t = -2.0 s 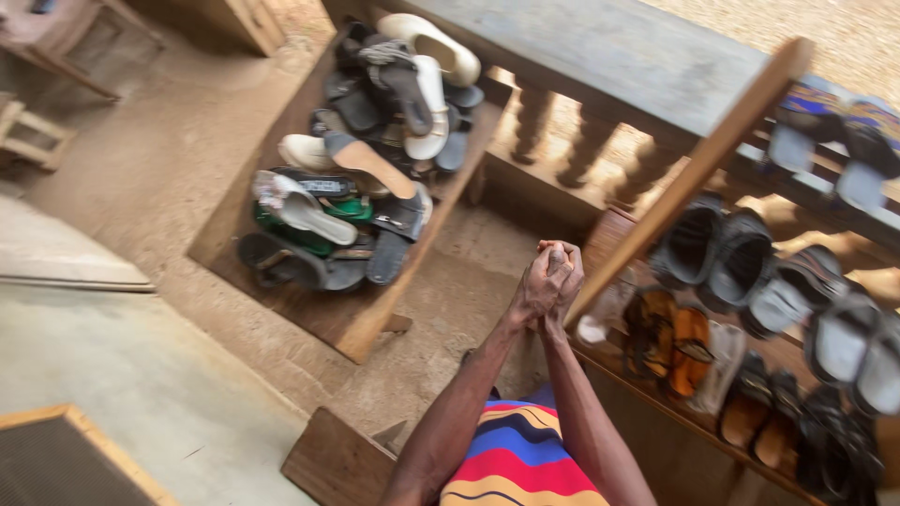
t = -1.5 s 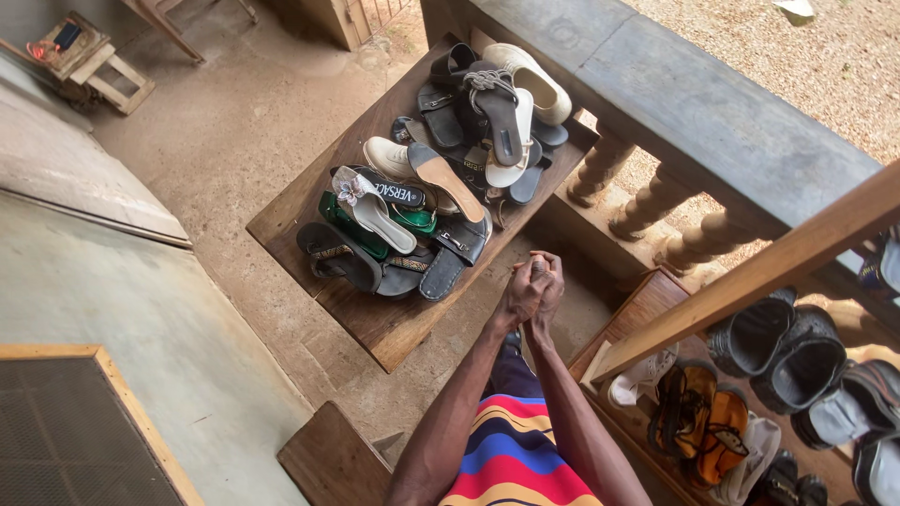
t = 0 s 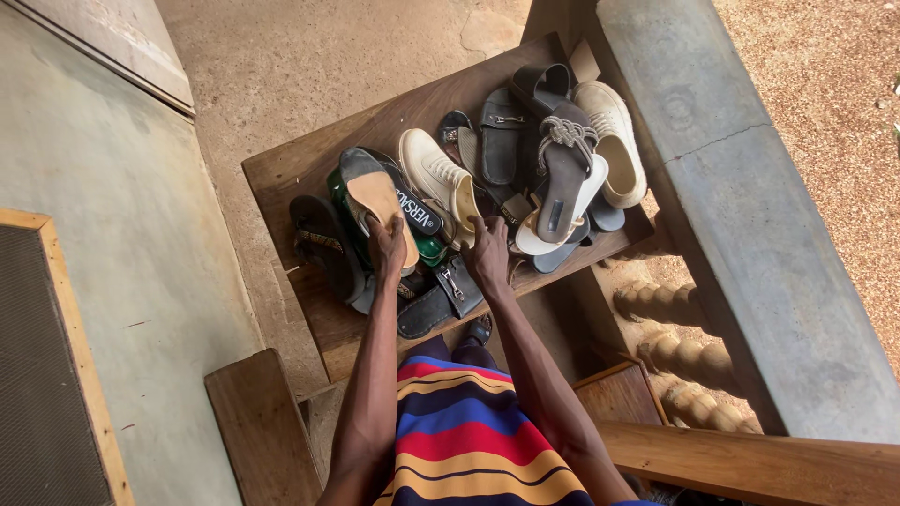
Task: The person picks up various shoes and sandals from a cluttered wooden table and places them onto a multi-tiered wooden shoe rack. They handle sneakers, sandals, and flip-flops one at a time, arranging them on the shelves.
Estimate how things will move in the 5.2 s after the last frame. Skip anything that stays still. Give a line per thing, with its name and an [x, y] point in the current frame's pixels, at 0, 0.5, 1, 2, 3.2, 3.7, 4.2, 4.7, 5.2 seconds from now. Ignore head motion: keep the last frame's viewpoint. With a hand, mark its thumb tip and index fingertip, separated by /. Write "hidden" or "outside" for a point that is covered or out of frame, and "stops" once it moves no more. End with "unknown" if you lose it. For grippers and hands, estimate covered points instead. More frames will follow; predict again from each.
cream lace-up sneaker: [439, 183] [461, 150] [442, 157] [514, 161] [628, 505] outside outside outside outside
cream lace-up sneaker: [613, 141] [613, 141] [613, 141] [657, 139] outside outside outside outside outside
black pointed sandal with tan sole: [377, 204] [387, 222] [394, 192] stops
left hand: [399, 212]/[382, 211] [387, 216]/[377, 236] [464, 215]/[440, 189] [497, 213]/[485, 179] [584, 492]/[622, 462] outside outside outside outside
right hand: [465, 243]/[474, 216] [486, 221]/[492, 210] [467, 243]/[474, 229] [616, 212]/[643, 207] outside outside outside outside outside

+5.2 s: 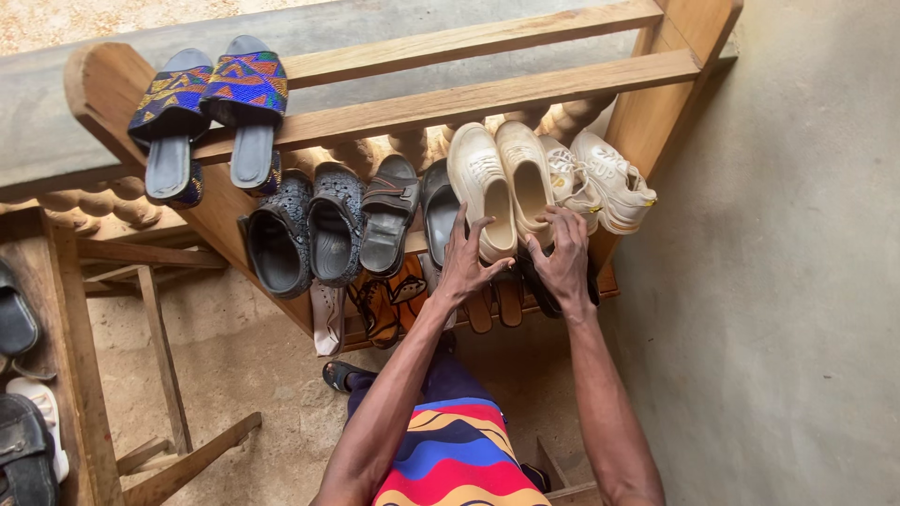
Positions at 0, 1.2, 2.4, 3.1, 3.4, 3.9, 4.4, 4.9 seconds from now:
cream lace-up sneaker: [481, 186] [523, 175] stops
left hand: [512, 265]/[492, 219] [36, 425]/[9, 416] outside outside outside outside outside outside
right hand: [527, 237]/[539, 219] [66, 425]/[62, 422] outside outside outside outside outside outside

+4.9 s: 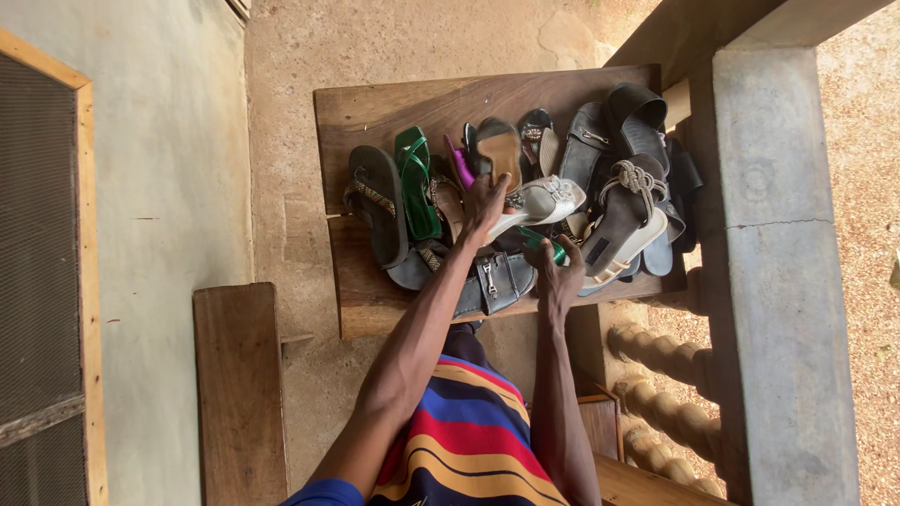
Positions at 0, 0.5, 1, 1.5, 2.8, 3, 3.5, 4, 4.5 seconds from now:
black pointed sandal with tan sole: [496, 155] [520, 163] stops
green strappy sandal: [546, 246] [573, 218] [555, 207] [602, 197] outside outside outside outside outside
green strappy sandal: [416, 180] [416, 180] [423, 169] [504, 165] outside outside outside outside outside
left hand: [507, 175]/[504, 191] [473, 187]/[457, 182] [448, 202]/[405, 199] [518, 220]/[485, 183] outside outside outside outside outside
right hand: [546, 239]/[559, 235] [629, 255]/[623, 252] [536, 247]/[530, 241] [552, 243]/[573, 237] outside outside outside outside outside

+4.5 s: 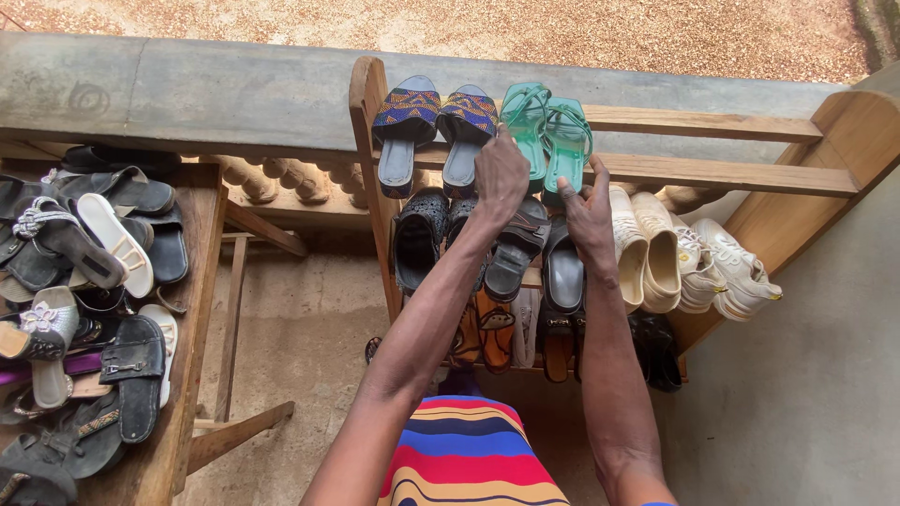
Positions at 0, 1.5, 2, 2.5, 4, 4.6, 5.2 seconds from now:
left hand: [511, 140]/[499, 126] [540, 181]/[514, 139] [537, 190]/[509, 151] [534, 200]/[512, 167] [529, 220]/[509, 188] [319, 294]/[334, 294] [146, 346]/[166, 343]
right hand: [560, 181]/[588, 154] [554, 196]/[568, 167] [555, 197]/[573, 164] [554, 198]/[576, 164] [561, 224]/[593, 202] [348, 291]/[332, 298] [159, 349]/[160, 353]

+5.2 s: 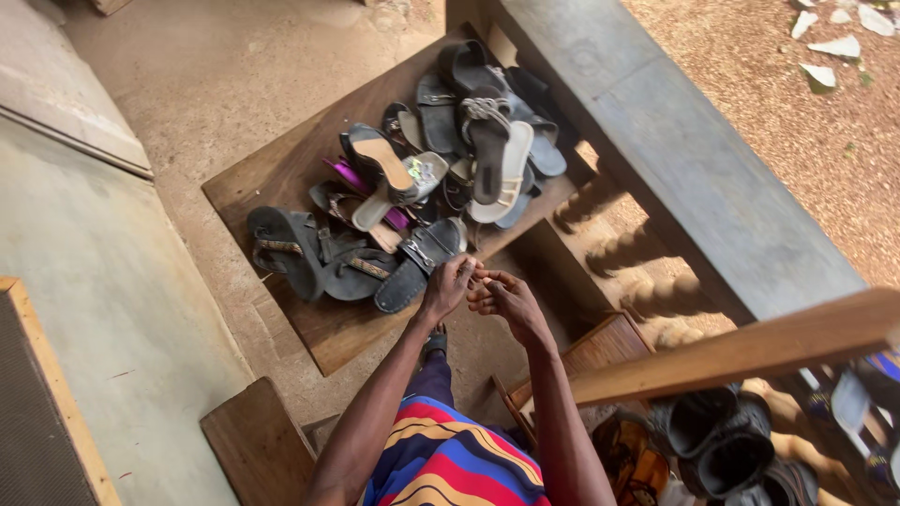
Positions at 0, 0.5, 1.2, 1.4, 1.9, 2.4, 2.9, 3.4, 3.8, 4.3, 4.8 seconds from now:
silver mule with flower: [402, 190] [416, 176] [345, 205] [337, 193] [329, 190] [335, 185] [322, 163] [364, 133] [415, 95] [442, 84] [436, 74]
dark knotted sandal and white sandal bunch: [495, 159] [495, 159] [495, 159] [495, 159] [489, 127] [480, 138] [388, 157] [388, 143] stops
black slide sandal: [534, 96] [534, 96] [534, 96] [534, 96] [534, 96] [534, 96] [534, 96] [534, 96] [534, 96] [539, 104] [543, 113]
left hand: [474, 259]/[477, 265] [401, 221]/[378, 197] [367, 240]/[366, 229] [361, 233]/[357, 229] [357, 229]/[346, 221] [362, 226]/[345, 217] [351, 206]/[337, 197] [395, 185]/[370, 173] [439, 154]/[430, 151] [456, 140]/[453, 144] [453, 137]/[451, 141]
right hand: [489, 277]/[478, 274] [440, 240]/[434, 240] [448, 215]/[443, 216] [442, 214]/[437, 213] [477, 189]/[491, 177] [470, 183]/[506, 160] [397, 187]/[417, 174] [498, 138]/[493, 134] [523, 91]/[519, 82] [493, 111]/[494, 93] [496, 100]/[505, 80]

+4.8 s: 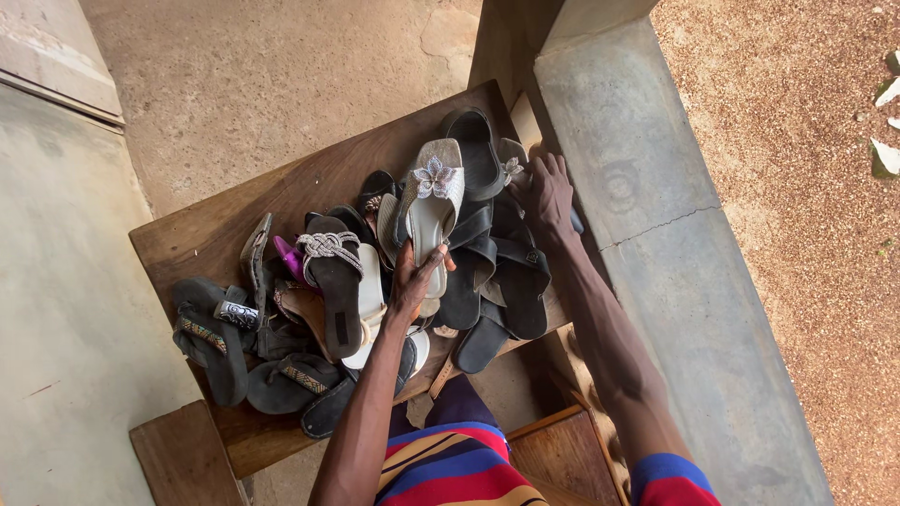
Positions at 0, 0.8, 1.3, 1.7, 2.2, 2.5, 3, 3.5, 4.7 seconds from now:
silver mule with flower: [432, 214] [431, 214] [687, 165] [680, 187] [674, 194] stops
silver mule with flower: [513, 171] [527, 186] [507, 188] [506, 187] [502, 197] [491, 201] [471, 150] [405, 189] [560, 213]
black slide sandal: [567, 211] [582, 226] [574, 230] [569, 233] [563, 236] [555, 238] [540, 232] [545, 199] [503, 145]
left hand: [445, 249]/[443, 245] [444, 234]/[423, 238] [629, 191]/[610, 194] [603, 197]/[607, 191] [488, 186]/[485, 143] [480, 161]/[478, 157] [416, 106]/[425, 112] [332, 152]/[355, 139] [528, 151]/[545, 157]
right hand: [512, 188]/[529, 167] [521, 201]/[535, 182] [532, 194]/[544, 184] [504, 205]/[523, 186] [506, 219]/[519, 167] [520, 219]/[524, 168] [508, 244]/[508, 211] [514, 176]/[529, 158] [575, 265]/[565, 258]

